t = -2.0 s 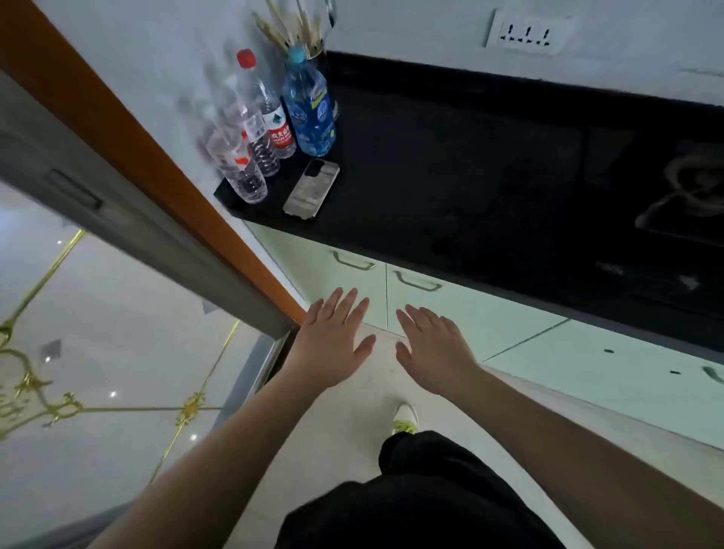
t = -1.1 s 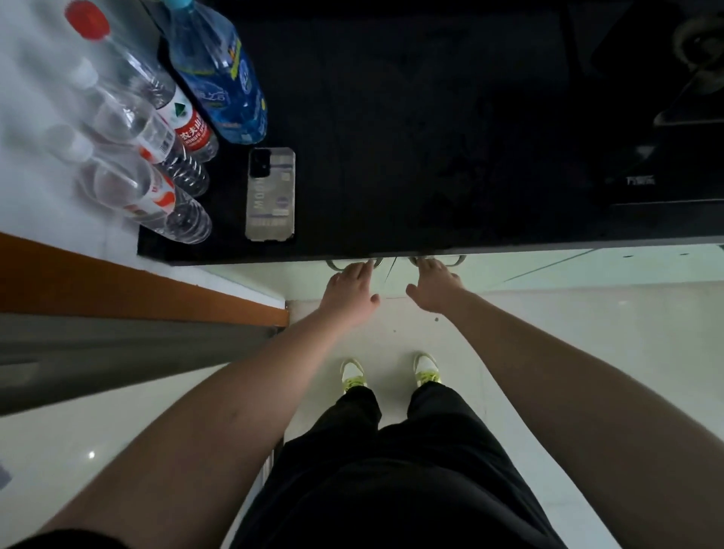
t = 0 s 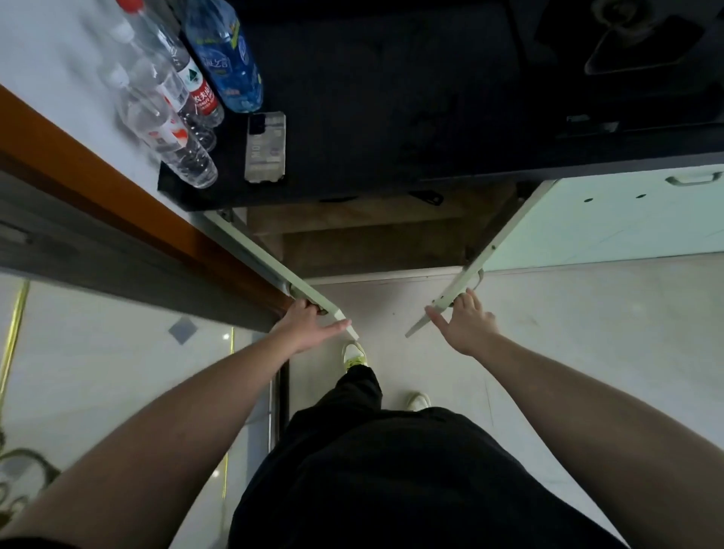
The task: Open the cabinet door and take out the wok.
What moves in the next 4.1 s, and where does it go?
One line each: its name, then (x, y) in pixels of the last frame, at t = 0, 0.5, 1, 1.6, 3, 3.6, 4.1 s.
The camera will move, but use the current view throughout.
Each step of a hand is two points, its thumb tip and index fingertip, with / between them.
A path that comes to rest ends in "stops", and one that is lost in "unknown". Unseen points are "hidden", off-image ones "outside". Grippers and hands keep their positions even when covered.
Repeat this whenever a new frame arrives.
pale green cabinet door: (283, 275) (275, 287) (268, 290) (266, 290) (238, 291) (225, 310) (225, 310)
pale green cabinet door: (486, 255) (502, 280) (509, 280) (536, 278) (544, 277) stops
left hand: (351, 317)/(317, 305) (309, 328)/(289, 327) (281, 352)/(276, 342) (286, 353)/(278, 350) (259, 329)/(260, 323) (387, 254)/(387, 226) (399, 229)/(401, 205)
right hand: (428, 306)/(456, 295) (520, 336)/(524, 327) (522, 357)/(526, 329) (536, 360)/(547, 346) (362, 324)/(378, 293) (415, 245)/(428, 214) (422, 226)/(431, 199)

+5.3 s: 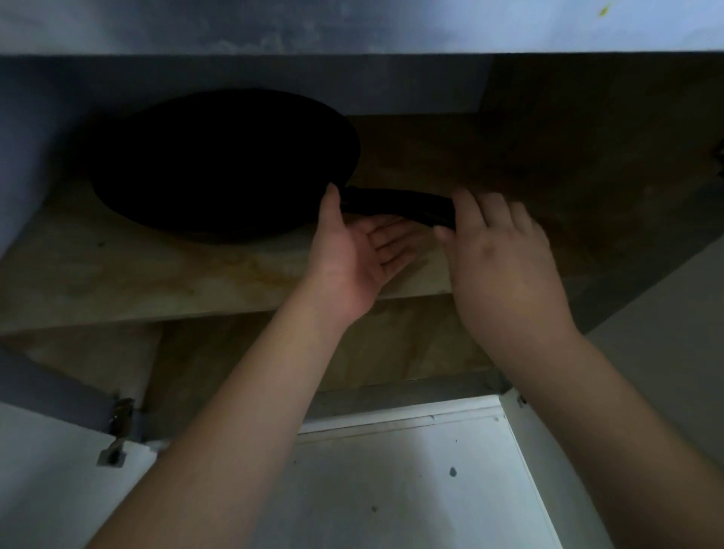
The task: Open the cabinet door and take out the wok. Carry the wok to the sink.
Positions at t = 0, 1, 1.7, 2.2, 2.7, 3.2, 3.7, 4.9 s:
black wok with handle: (226, 164) (260, 154) (279, 215) (273, 266) (158, 389) hidden hidden hidden
left hand: (338, 186)/(405, 214) (354, 277)/(370, 275) (336, 292)/(328, 334) (350, 396)/(325, 424) unknown
right hand: (450, 226)/(464, 202) (335, 396)/(321, 387) (308, 426)/(305, 444) outside unknown

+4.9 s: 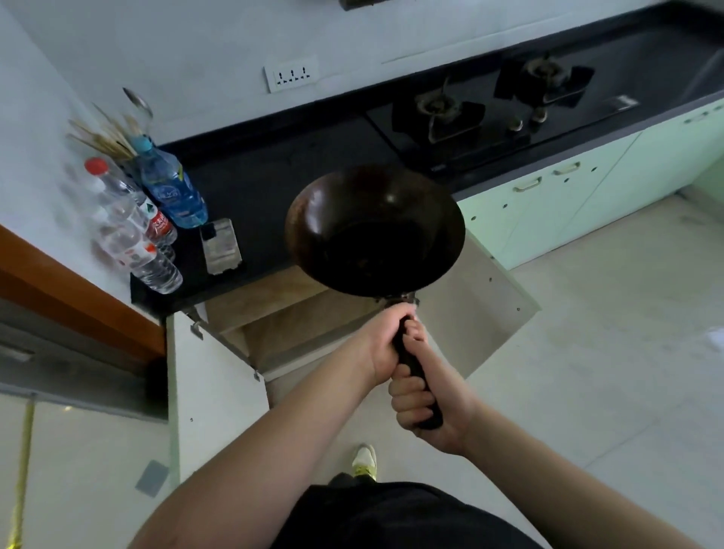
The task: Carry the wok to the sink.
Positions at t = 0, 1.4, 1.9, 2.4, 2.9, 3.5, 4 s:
black wok with handle: (374, 232) outside outside outside outside outside outside
left hand: (420, 312)/(406, 324) outside outside outside outside outside outside
right hand: (406, 331)/(410, 374) (721, 263)/(723, 292) outside outside outside outside outside

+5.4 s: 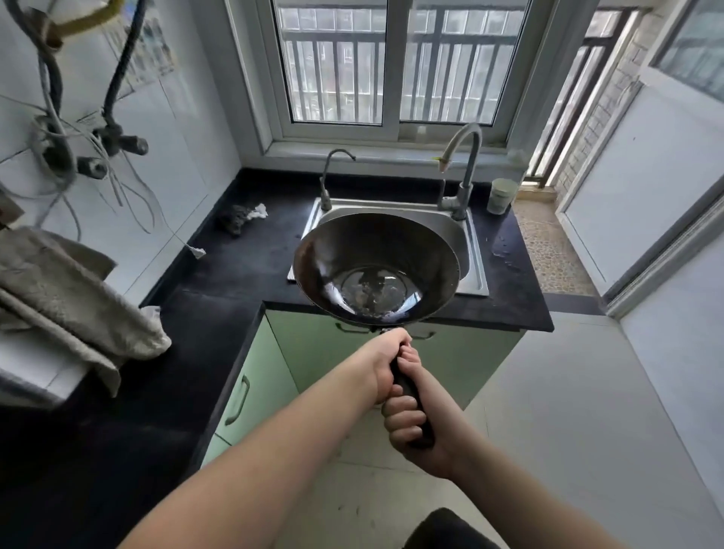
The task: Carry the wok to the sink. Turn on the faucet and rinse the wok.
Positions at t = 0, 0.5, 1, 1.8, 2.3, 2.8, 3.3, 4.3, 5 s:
black wok with handle: (377, 271) (408, 222) (403, 221) (396, 229) (398, 234) (396, 236) (392, 236) (409, 237) (413, 238)
left hand: (412, 345)/(401, 349) (427, 283)/(422, 279) (418, 272)/(415, 265) (404, 276)/(397, 266) (403, 280)/(396, 270) (395, 258)/(396, 300) (394, 268)/(398, 281) stops
right hand: (396, 355)/(402, 393) (420, 277)/(423, 300) (412, 260)/(415, 274) (392, 254)/(387, 263) (391, 258)/(384, 268) (390, 259)/(372, 276) (410, 257)/(395, 279) (458, 196)/(452, 195) (450, 193)/(438, 191)

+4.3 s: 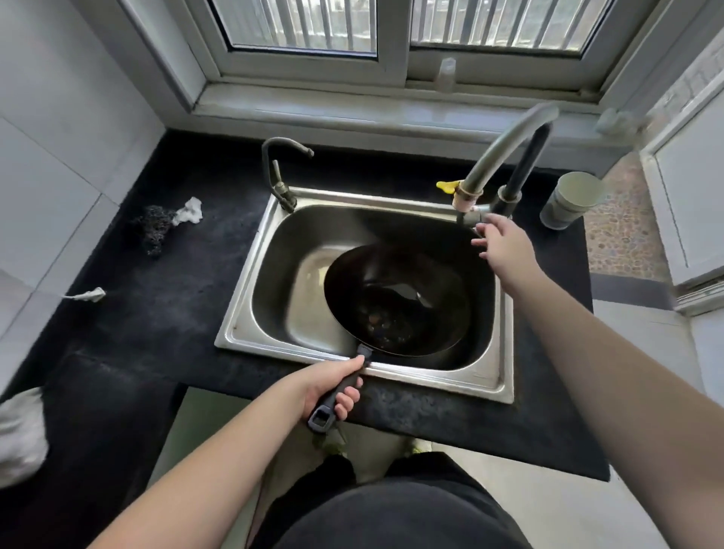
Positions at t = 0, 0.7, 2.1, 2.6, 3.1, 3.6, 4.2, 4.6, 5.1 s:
black wok with handle: (396, 300) (404, 300) (409, 303) (391, 311) (370, 316) (372, 306) (369, 310) (370, 306) (362, 300)
left hand: (367, 356)/(358, 382) (365, 358)/(359, 384) (368, 361)/(360, 384) (364, 365)/(358, 389) (348, 382)/(343, 388) (359, 349)/(356, 363) (340, 368)/(330, 371) (347, 396)/(340, 400) (338, 429)/(329, 436)
right hand: (491, 226)/(483, 215) (480, 208)/(461, 197) (446, 362)/(451, 367) (410, 365)/(395, 383) (367, 352)/(345, 373) (343, 330)/(337, 349) (339, 335)/(328, 341) (342, 335)/(347, 361) (327, 364)/(336, 381)

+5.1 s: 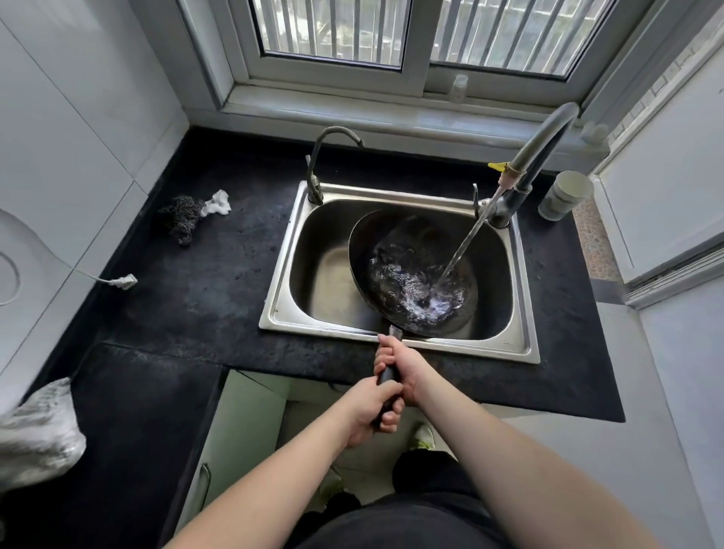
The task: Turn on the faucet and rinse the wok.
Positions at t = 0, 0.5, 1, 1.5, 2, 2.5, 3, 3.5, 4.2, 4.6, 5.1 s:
black wok with handle: (413, 272) (411, 271) (404, 274) (404, 277) (410, 277) (406, 272) (406, 287) (403, 291) (402, 257) (401, 226) (404, 231)
left hand: (400, 389)/(396, 394) (391, 403)/(390, 413) (380, 388)/(377, 398) (377, 355)/(389, 391) (382, 363)/(390, 397) (370, 362)/(379, 398) (381, 338)/(384, 374) (401, 331)/(404, 334) (391, 362)/(392, 404) (395, 361)/(394, 391) (400, 360)/(407, 399)
right hand: (376, 336)/(391, 348) (372, 352)/(380, 359) (369, 349)/(368, 354) (372, 346)/(378, 355) (374, 344)/(379, 355) (371, 350)/(369, 358) (370, 340)/(372, 341) (378, 318)/(389, 327) (369, 319)/(381, 333) (370, 315)/(381, 327) (375, 318)/(386, 328)

